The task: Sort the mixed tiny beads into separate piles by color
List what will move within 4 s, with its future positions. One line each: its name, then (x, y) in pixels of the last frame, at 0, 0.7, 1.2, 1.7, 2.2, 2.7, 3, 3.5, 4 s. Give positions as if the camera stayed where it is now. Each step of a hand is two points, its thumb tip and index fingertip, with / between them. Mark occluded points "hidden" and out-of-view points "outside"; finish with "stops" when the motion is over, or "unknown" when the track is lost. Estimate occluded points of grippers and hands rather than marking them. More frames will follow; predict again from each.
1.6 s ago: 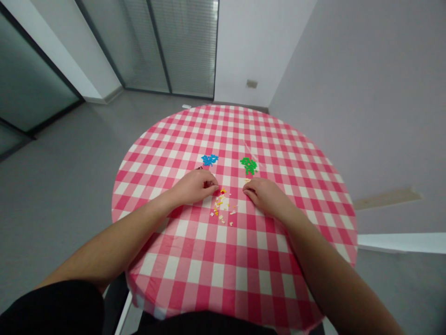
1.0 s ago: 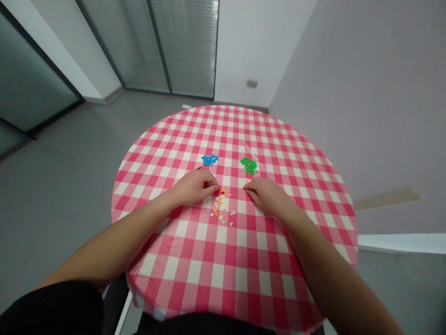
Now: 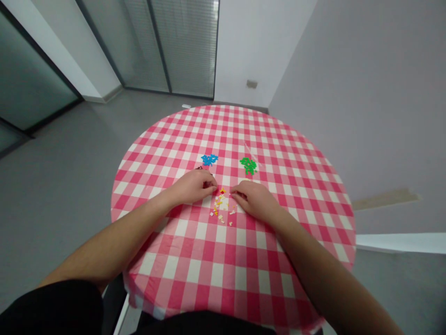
pale yellow bead: hidden (223, 196) (222, 196) (222, 197) (226, 199) (249, 173) (252, 176) (255, 176) (248, 180)
right hand: (234, 193)/(230, 193) (227, 199)/(224, 202) (226, 200)/(223, 201) (225, 200)/(221, 200) (228, 201)/(225, 203) (251, 175)/(247, 175) (255, 180)/(251, 177) (255, 184)/(253, 180) (251, 184)/(248, 183)

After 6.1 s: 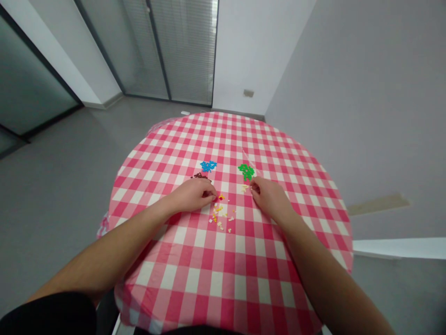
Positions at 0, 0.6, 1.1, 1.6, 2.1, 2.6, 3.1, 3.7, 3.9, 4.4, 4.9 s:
pale yellow bead: (251, 186) (248, 192) (246, 193) (246, 194) (246, 195) (246, 197) (244, 194) hidden hidden hidden hidden
pale yellow bead: hidden hidden hidden hidden hidden hidden hidden (223, 204) (222, 204) (219, 205) (229, 196)
left hand: (214, 197)/(216, 201) (214, 197)/(216, 202) (214, 197)/(216, 201) (214, 197)/(215, 202) (213, 197)/(216, 201) (213, 197)/(215, 203) (214, 198)/(215, 203) (210, 205)/(218, 208) stops
right hand: (253, 189)/(251, 190) (251, 193)/(249, 190) (250, 195)/(248, 195) (252, 198)/(249, 198) (253, 199)/(251, 200) (251, 200)/(247, 197) (247, 193)/(247, 191) (229, 206)/(224, 208) (224, 206)/(220, 208) (220, 208)/(219, 209) (232, 195)/(230, 198)

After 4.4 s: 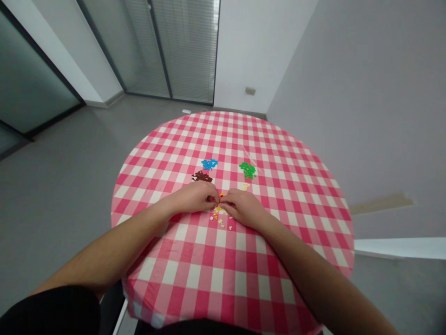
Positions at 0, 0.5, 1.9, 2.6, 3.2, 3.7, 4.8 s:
pale yellow bead: (220, 203) (230, 194) hidden hidden hidden hidden hidden
pale yellow bead: hidden hidden hidden (216, 211) (221, 208) (249, 190) hidden
right hand: (221, 206)/(220, 207) (233, 193)/(231, 196) (221, 204)/(219, 207) (219, 214)/(216, 217) (226, 210)/(222, 212) (254, 192)/(250, 195) (243, 191)/(241, 192)

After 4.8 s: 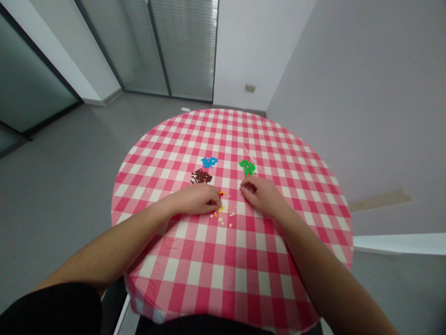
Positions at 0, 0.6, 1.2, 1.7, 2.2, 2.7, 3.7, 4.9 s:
pale yellow bead: hidden (223, 194) (249, 187) (248, 188) hidden hidden hidden hidden
pale yellow bead: hidden hidden hidden hidden hidden (222, 210) (252, 192) hidden
pale yellow bead: hidden hidden hidden hidden hidden hidden (222, 222) (227, 199)
left hand: (215, 207)/(217, 214) (221, 192)/(221, 197) (221, 191)/(221, 195) (222, 193)/(221, 198) (217, 208)/(221, 213) (213, 210)/(219, 216) (219, 222)/(222, 224) (225, 203)/(227, 205)
right hand: (243, 189)/(241, 190) (225, 196)/(223, 197) (252, 189)/(249, 190) (251, 188)/(248, 189) (238, 202)/(236, 204) (228, 213)/(224, 216) (254, 194)/(251, 190) (241, 191)/(239, 193)

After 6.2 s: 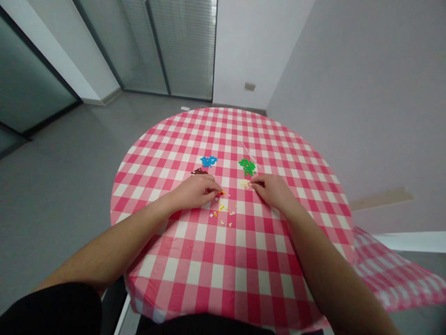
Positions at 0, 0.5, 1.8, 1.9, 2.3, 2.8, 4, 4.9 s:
pale yellow bead: hidden hidden (225, 223) (225, 221) (227, 198) (227, 198) hidden hidden
pale yellow bead: hidden hidden hidden hidden hidden hidden (220, 202) (251, 182)
left hand: (215, 192)/(223, 195) (216, 206)/(222, 212) (222, 221)/(225, 226) (222, 220)/(224, 225) (224, 199)/(226, 201) (219, 196)/(227, 199) (215, 191)/(222, 195) (215, 191)/(223, 194)
right hand: (253, 184)/(249, 187) (239, 199)/(235, 203) (255, 185)/(255, 191) (253, 186)/(252, 191) (248, 184)/(246, 189) (228, 199)/(227, 202) (224, 203)/(219, 204) (252, 183)/(249, 186)

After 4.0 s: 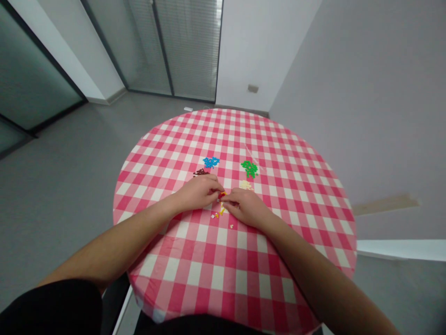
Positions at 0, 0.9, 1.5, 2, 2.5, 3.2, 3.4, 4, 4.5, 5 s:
pale yellow bead: (222, 203) (253, 183) (254, 186) hidden hidden hidden hidden hidden hidden hidden
pale yellow bead: hidden hidden hidden hidden (225, 198) (253, 182) (254, 184) (255, 185) (250, 186) hidden
right hand: (225, 204)/(220, 205) (254, 185)/(251, 188) (258, 186)/(253, 191) (248, 187)/(244, 188) (227, 200)/(226, 203) (254, 184)/(251, 185) (256, 185)/(254, 188) (258, 185)/(255, 190) (252, 187)/(249, 191) (237, 210)/(232, 213)

